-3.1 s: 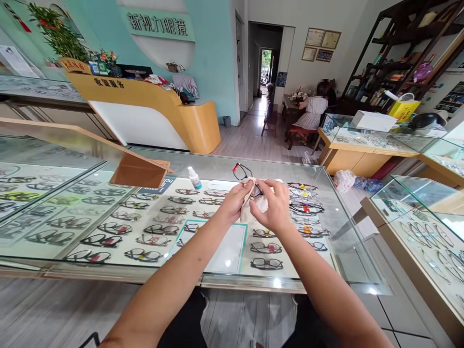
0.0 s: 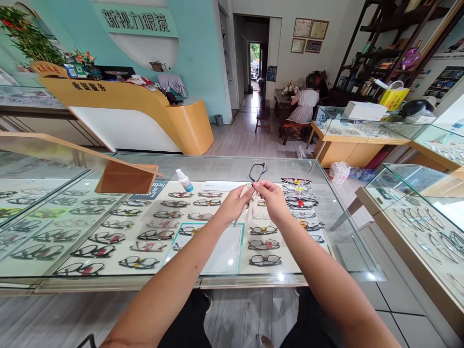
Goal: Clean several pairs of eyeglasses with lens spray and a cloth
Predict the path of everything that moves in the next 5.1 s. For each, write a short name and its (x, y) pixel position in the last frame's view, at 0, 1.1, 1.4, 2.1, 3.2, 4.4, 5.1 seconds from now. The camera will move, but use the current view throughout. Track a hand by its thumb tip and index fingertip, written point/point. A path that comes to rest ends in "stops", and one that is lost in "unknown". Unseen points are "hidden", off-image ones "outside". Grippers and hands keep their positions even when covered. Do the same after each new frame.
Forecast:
left hand: (258, 188)/(259, 191) (254, 186)/(258, 192) (258, 197)/(261, 192) (254, 191)/(259, 192) (255, 190)/(259, 191) (260, 198)/(259, 194) (257, 195)/(261, 193)

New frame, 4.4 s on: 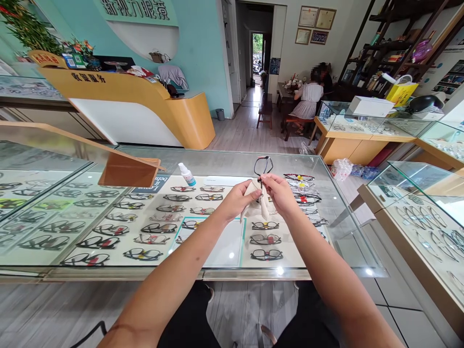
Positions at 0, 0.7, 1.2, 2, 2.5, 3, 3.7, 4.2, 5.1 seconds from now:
black rectangular eyeglasses with red tag: (262, 176) (261, 175) (260, 174) (259, 175) (258, 174) (257, 174) (258, 173) (258, 172) (253, 187)
beige cleaning cloth: (257, 198) (258, 197) (257, 197) (249, 200) (252, 198) (251, 197) (250, 198) (249, 200) (241, 193)
left hand: (264, 193)/(262, 189) (261, 190)/(264, 188) (261, 188)/(261, 189) (256, 180)/(256, 189) (258, 183)/(257, 189) (259, 183)/(257, 188) (256, 179)/(256, 189) (257, 179)/(257, 189) (242, 171)/(255, 176)
right hand: (262, 175)/(260, 181) (262, 176)/(262, 179) (259, 177)/(258, 181) (257, 178)/(258, 183) (258, 176)/(257, 181) (258, 177)/(256, 180) (257, 177)/(257, 181) (257, 177)/(255, 181) (252, 184)/(252, 191)

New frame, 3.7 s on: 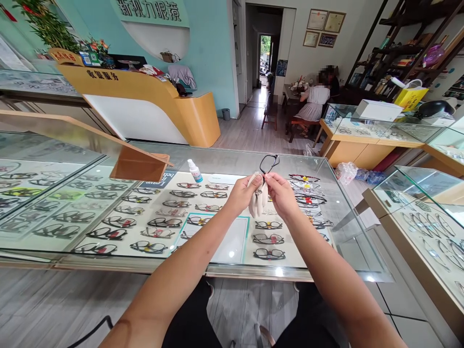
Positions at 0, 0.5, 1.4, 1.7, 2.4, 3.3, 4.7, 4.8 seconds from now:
black rectangular eyeglasses with red tag: (266, 171) (266, 171) (260, 185) stops
beige cleaning cloth: (257, 196) (256, 198) (248, 191) stops
left hand: (264, 177)/(263, 187) (265, 177)/(263, 187) (251, 168)/(262, 174) (250, 168)/(263, 174) (253, 171)/(259, 178) (258, 175)/(255, 179) stops
right hand: (266, 175)/(265, 180) (265, 175)/(263, 179) (260, 182)/(259, 189) stops

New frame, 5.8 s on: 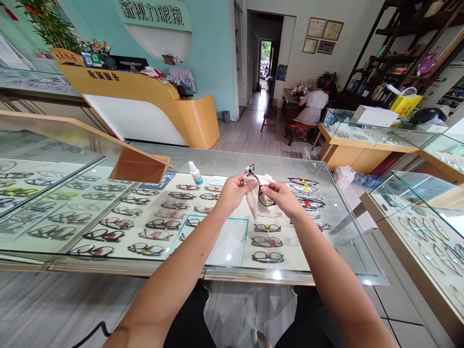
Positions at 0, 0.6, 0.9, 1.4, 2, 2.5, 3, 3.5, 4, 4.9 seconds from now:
black rectangular eyeglasses with red tag: (260, 187) (267, 180) (266, 183) (265, 187) (269, 133) hidden hidden hidden hidden (272, 169)
beige cleaning cloth: (244, 193) (235, 192) (232, 195) stops
right hand: (260, 187)/(259, 192) (271, 180)/(271, 187) (270, 184)/(271, 191) (268, 185)/(270, 186) (319, 140)/(296, 127) unknown

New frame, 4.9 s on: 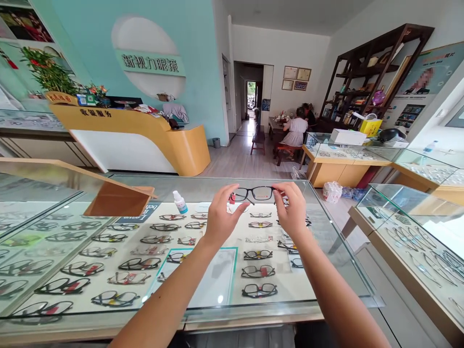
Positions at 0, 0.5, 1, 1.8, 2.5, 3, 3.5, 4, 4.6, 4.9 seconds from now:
black rectangular eyeglasses with red tag: (253, 193) (250, 196) (247, 198) (251, 200) (252, 199) (250, 209) (261, 212) (288, 234) (289, 236) (296, 233)
left hand: (248, 202)/(241, 186) (244, 202)/(237, 192) (240, 200)/(233, 190) (246, 205)/(241, 196) (246, 205)/(250, 203) (247, 220)/(260, 223) (258, 214)/(261, 224) (245, 203)/(236, 217) (244, 204)/(242, 215) (244, 203)/(242, 215)
right hand: (277, 192)/(270, 188) (274, 198)/(269, 195) (270, 198)/(268, 198) (272, 194)/(272, 200) (270, 197)/(265, 198) (258, 211)/(255, 210) (272, 208)/(270, 210) (298, 228)/(297, 230) (299, 222)/(296, 222) (298, 217)/(296, 223)

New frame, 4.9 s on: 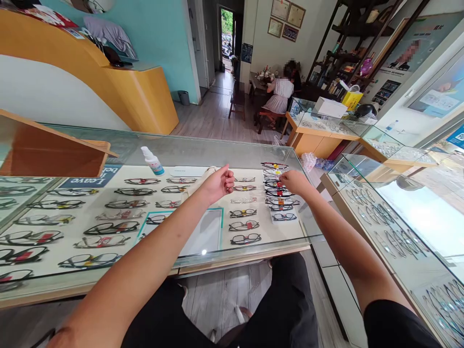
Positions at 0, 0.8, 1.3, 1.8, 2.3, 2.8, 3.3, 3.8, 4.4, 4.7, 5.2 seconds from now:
black round eyeglasses with red tag: (275, 184) (276, 178) (245, 167) (237, 170) (240, 172) (247, 164) (245, 160) (232, 168) (234, 166) (243, 161) (257, 162)
left hand: (231, 164)/(229, 176) (234, 163)/(231, 177) (236, 168)/(242, 173) (234, 169)/(233, 168) (237, 169)/(235, 169) (227, 167)/(224, 168) (225, 162)/(222, 166) (220, 154)/(226, 159) (200, 147)/(204, 150) (166, 149)/(157, 146) (161, 162)/(150, 159)
right hand: (283, 179)/(280, 185) (284, 172)/(283, 178) (254, 156)/(246, 161) (248, 165)/(241, 167) (244, 169)/(244, 173) (256, 161)/(255, 164) (250, 167)/(248, 167) (241, 177)/(237, 179) (242, 175)/(239, 176) (248, 166)/(247, 168) (261, 160)/(261, 163)

